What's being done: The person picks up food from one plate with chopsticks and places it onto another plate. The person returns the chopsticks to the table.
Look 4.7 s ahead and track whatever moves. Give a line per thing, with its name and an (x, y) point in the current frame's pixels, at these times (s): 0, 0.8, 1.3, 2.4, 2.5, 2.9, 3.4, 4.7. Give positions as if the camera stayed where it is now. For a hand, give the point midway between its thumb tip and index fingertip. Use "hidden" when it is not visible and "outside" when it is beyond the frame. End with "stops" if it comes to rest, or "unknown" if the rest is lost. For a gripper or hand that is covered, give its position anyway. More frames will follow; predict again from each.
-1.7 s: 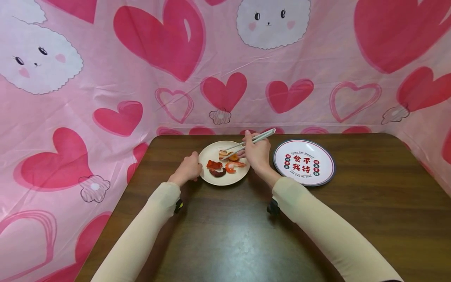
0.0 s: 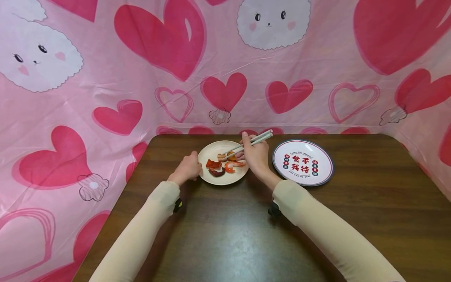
pair of pale chopsticks: (247, 145) (258, 146) (266, 149) (280, 156) (281, 157) (283, 160) (281, 167) (272, 180)
right hand: (242, 138) (250, 139) (257, 142) (274, 150) (275, 151) (275, 155) (271, 167) (263, 181)

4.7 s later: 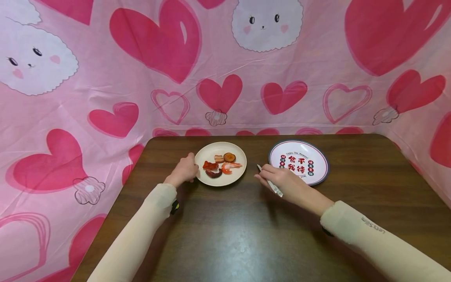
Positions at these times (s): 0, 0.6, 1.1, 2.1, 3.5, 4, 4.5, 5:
pair of pale chopsticks: (268, 180) (266, 189) (263, 193) (260, 195) stops
right hand: (259, 181) (257, 190) (261, 196) (260, 198) stops

